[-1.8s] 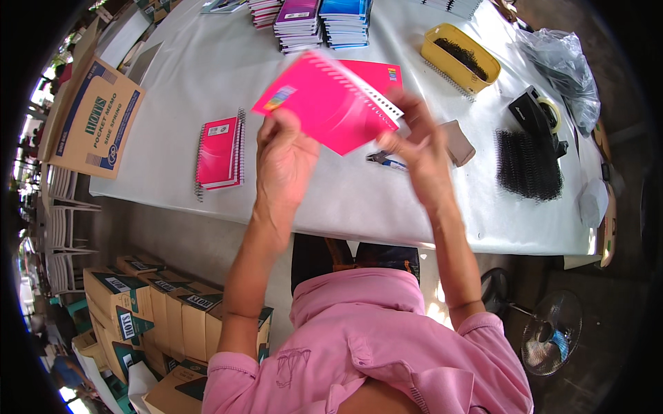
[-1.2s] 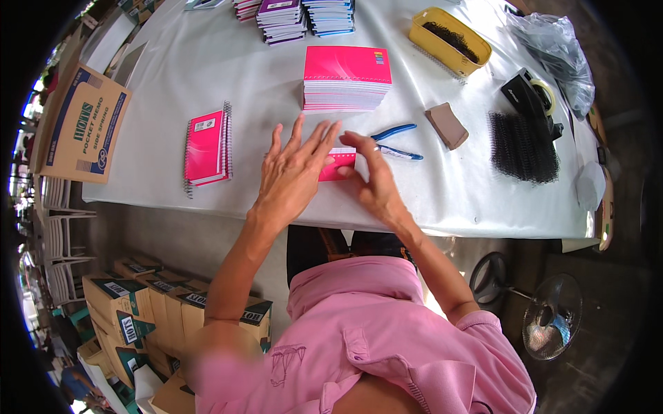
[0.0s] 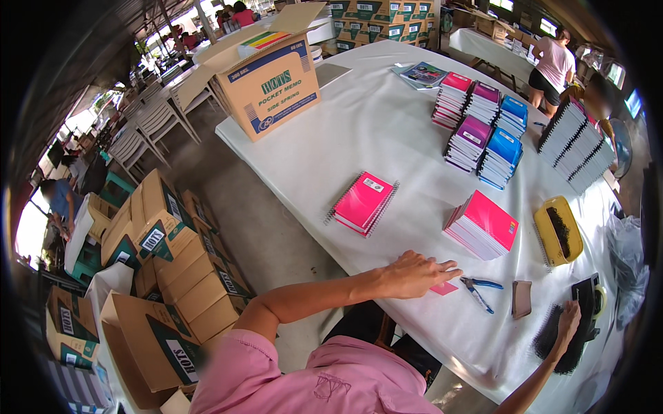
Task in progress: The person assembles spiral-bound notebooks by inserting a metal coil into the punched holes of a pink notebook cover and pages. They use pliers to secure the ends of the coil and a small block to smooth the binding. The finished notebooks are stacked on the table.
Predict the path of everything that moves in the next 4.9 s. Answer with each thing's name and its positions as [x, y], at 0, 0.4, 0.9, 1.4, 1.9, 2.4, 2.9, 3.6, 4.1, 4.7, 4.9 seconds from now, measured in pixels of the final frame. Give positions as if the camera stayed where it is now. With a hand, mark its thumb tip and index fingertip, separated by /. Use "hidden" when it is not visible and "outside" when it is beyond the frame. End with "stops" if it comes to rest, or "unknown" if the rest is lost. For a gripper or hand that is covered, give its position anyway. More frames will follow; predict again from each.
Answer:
pink notebook: [433, 284] [432, 279] [427, 276] [428, 276] [427, 276] [428, 277] [426, 285] [419, 285] [429, 281] stops
small brown block: [521, 298] [521, 298] [521, 298] [521, 298] [521, 298] [521, 298] [521, 298] [454, 294] [461, 280] [463, 271] [463, 269]
black spiral coil: hidden [470, 291] [465, 284] [471, 288] [463, 291] [455, 284] [459, 310] [453, 315] [459, 301] [457, 291] [452, 288]
left hand: [426, 278]/[458, 266] [430, 275]/[454, 257] [424, 266]/[457, 258] [423, 269]/[457, 258] [420, 269]/[456, 258] [425, 270]/[457, 259] [421, 277]/[454, 276] [418, 291]/[435, 259] [429, 283]/[446, 253] [431, 278]/[430, 218] [426, 275]/[426, 221]
right hand: [567, 304]/[569, 299] [464, 291]/[465, 283] [460, 285]/[461, 277] [461, 286]/[461, 277] [456, 296]/[456, 287] [457, 293]/[464, 284] [482, 301]/[480, 292] [461, 301]/[447, 284] [461, 287]/[451, 273] [474, 274]/[455, 264] [464, 270]/[449, 262]

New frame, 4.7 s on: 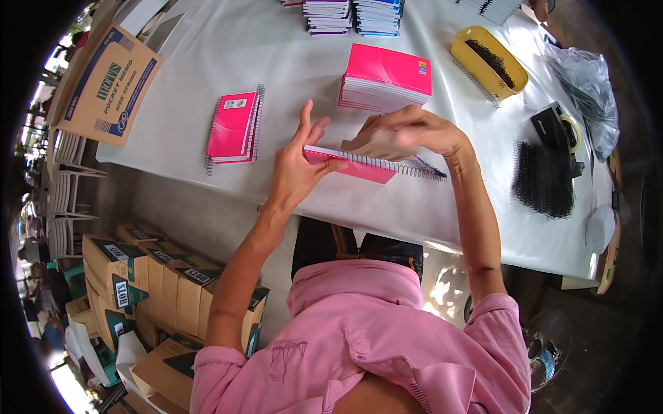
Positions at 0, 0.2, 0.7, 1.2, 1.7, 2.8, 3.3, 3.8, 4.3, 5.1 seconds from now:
pink notebook: [351, 167] [351, 169] [353, 168] [330, 149] [324, 145] [276, 118] [233, 118] stops
pink notebook: [390, 69] [390, 69] [390, 69] [390, 69] [390, 69] [390, 69] [390, 69] [390, 69] [376, 64] [366, 45]
stack of unbound pink notebooks: [385, 79] [385, 79] [385, 79] [385, 79] [385, 79] [385, 79] [385, 79] [385, 79] [372, 79] [365, 67]
blue-handled pliers: [423, 162] [423, 162] [423, 162] [423, 162] [344, 187] [383, 146] [384, 147] [474, 172] stops
small brown block: [377, 144] [376, 141] [358, 142] [477, 118] stops
black spiral coil: [392, 167] [383, 166] [362, 162] [338, 135] [331, 137] [288, 112] [254, 117] stops
left hand: [349, 166]/[310, 100] [343, 165]/[309, 107] [339, 163]/[316, 110] [316, 148]/[315, 122] [327, 163]/[317, 129] [270, 141]/[265, 99] [257, 153]/[248, 119] [334, 71]/[337, 53] [306, 129]/[335, 97] [375, 134]/[377, 92]
right hand: [396, 141]/[369, 137] [377, 142]/[358, 139] [362, 139]/[356, 132] [426, 155]/[429, 130] [348, 201]/[347, 170] [373, 155]/[378, 127] [380, 130]/[380, 103] [428, 145]/[427, 130] [423, 87]/[400, 92] [380, 41]/[382, 34]

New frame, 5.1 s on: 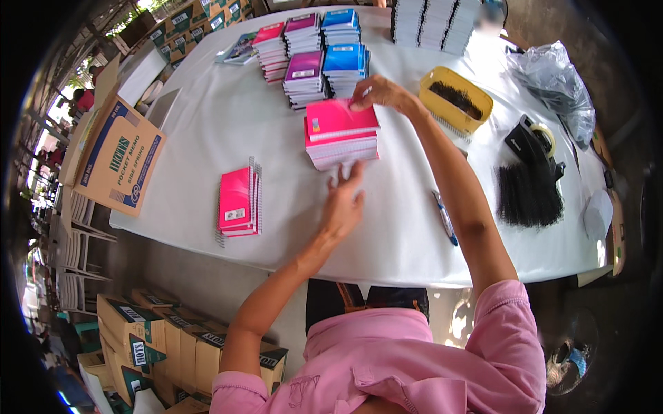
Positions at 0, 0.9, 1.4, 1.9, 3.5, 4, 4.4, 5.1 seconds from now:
pink notebook: [341, 117] [362, 222] [367, 225] [365, 223] [356, 227] [356, 221] [354, 220] [350, 217]
small brown block: [451, 160] [451, 160] [451, 160] [451, 160] [397, 198] [380, 202] [371, 198] [359, 197]
black spiral coil: hidden hidden hidden [409, 204] [402, 226] [398, 212] [392, 213] [373, 213]
left hand: [362, 196]/[358, 159] [371, 222]/[366, 189] [367, 225]/[365, 198] [366, 219]/[370, 190] [354, 235]/[357, 186] [359, 225]/[358, 180] [357, 222]/[349, 185] [351, 218]/[319, 162]
right hand: [353, 110]/[354, 101] [422, 197]/[421, 182] [471, 172]/[466, 168] [394, 217]/[389, 203] [406, 199]/[394, 193] [388, 199]/[379, 193] [382, 200]/[378, 191] [370, 191]/[367, 190]

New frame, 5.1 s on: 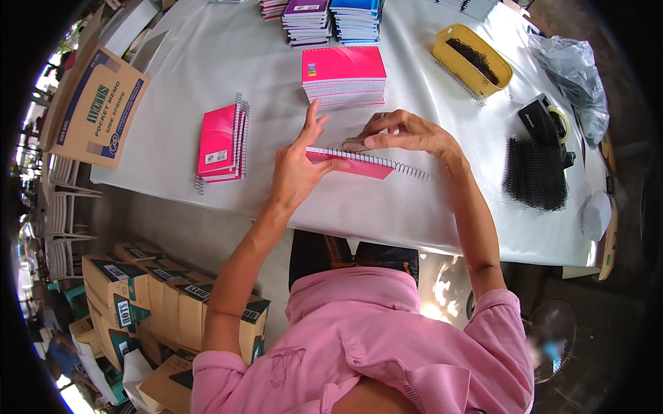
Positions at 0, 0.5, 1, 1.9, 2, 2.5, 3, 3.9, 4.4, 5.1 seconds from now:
pink notebook: [350, 164] [353, 164] [344, 154] [336, 137] [326, 132] [238, 123] [221, 135] [215, 136] stops
pink notebook: [343, 63] [343, 63] [343, 63] [343, 63] [343, 63] [343, 63] [349, 62] [352, 167] [360, 170] [359, 175]
blue-handled pliers: [458, 180] [458, 180] [458, 180] [354, 201] [356, 198] [403, 150] stops
small brown block: [360, 143] [356, 132] [472, 133] stops
black spiral coil: [377, 161] [369, 160] [349, 136] [341, 138] [339, 137] [238, 122] [240, 132] [234, 134] stops
left hand: [349, 166]/[317, 99] [345, 165]/[310, 102] [335, 155]/[335, 123] [316, 168]/[327, 122] [314, 163]/[328, 121] [182, 139]/[199, 104] [215, 143]/[207, 124] [357, 167]/[323, 110] [373, 172]/[379, 136] [369, 173]/[375, 140]
right hand: [374, 137]/[370, 137] [359, 137]/[353, 136] [459, 143]/[466, 123] [361, 200]/[350, 187] [367, 193]/[354, 194] [272, 141]/[266, 123] [352, 56]/[370, 55] [352, 176]/[358, 161] [511, 139]/[517, 138] [395, 172]/[390, 156]

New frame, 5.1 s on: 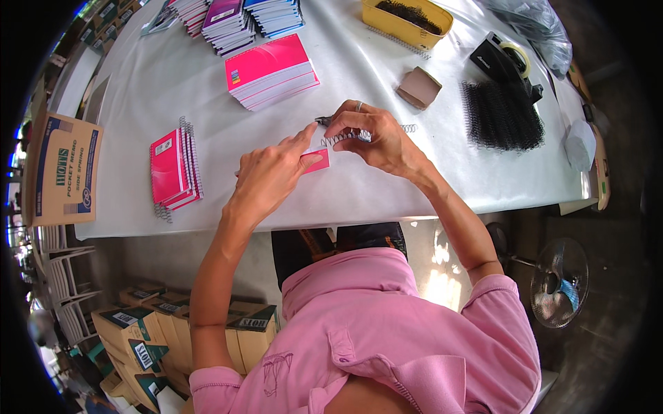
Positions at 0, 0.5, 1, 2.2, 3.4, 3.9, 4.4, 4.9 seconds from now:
pink notebook: [307, 162] [309, 161] [309, 165] [292, 154] [290, 152] [295, 153] [276, 137] [275, 130]
blue-handled pliers: [342, 124] [342, 124] [342, 124] [342, 124] [342, 124] [342, 124] [347, 114] [289, 175]
small brown block: [420, 88] [420, 88] [420, 88] [315, 117] [272, 129] [344, 85] [386, 67] [386, 67]
black spiral coil: [365, 135] [363, 140] [356, 143] [349, 144] [305, 141] [303, 142] [281, 127] [279, 123]
left hand: [315, 158]/[313, 124] [312, 157]/[311, 123] [322, 162]/[323, 127] [302, 162]/[285, 109] [281, 152]/[230, 106] [272, 150]/[260, 116] [274, 151]/[258, 128] [277, 145]/[257, 116]
right hand: [340, 150]/[330, 135] [342, 152]/[339, 139] [338, 158]/[341, 145] [323, 124]/[309, 123] [285, 121]/[280, 123] [354, 98]/[351, 81] [342, 144]/[336, 115] [298, 185]/[283, 159]

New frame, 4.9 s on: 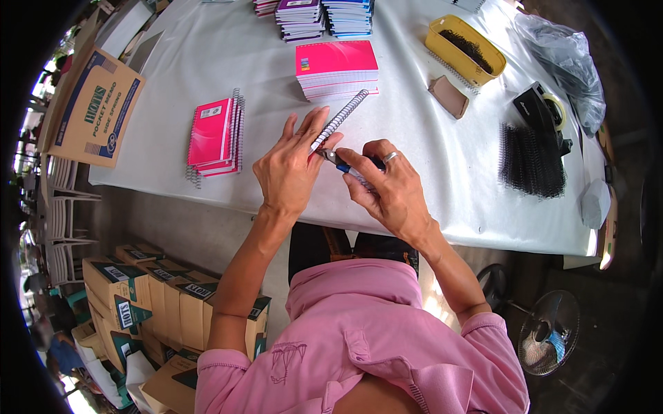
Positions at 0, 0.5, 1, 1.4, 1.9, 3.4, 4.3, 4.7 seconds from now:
pink notebook: [334, 124] [329, 123] [218, 114] [214, 128] [208, 131] stops
pink notebook: [337, 58] [337, 58] [337, 58] [336, 57] [332, 144] [337, 153] [343, 149] [348, 149]
blue-handled pliers: [350, 168] [345, 162] [397, 127] [408, 147] [408, 147] [408, 147] [408, 147] hidden
black spiral coil: [339, 119] [334, 118] [220, 109] [231, 124] stops
left hand: [334, 138]/[324, 107] [328, 137]/[316, 110] [228, 139]/[212, 109] [234, 142]/[215, 108] [318, 142]/[273, 102] [363, 145]/[362, 112] [349, 147]/[355, 117] [354, 150]/[354, 118]
right hand: [348, 181]/[341, 153] [340, 178]/[336, 151] [397, 134]/[396, 123] [362, 53]/[379, 60] [358, 145]/[365, 139] [500, 117]/[496, 110] [379, 145]/[373, 143] [384, 149]/[389, 132]

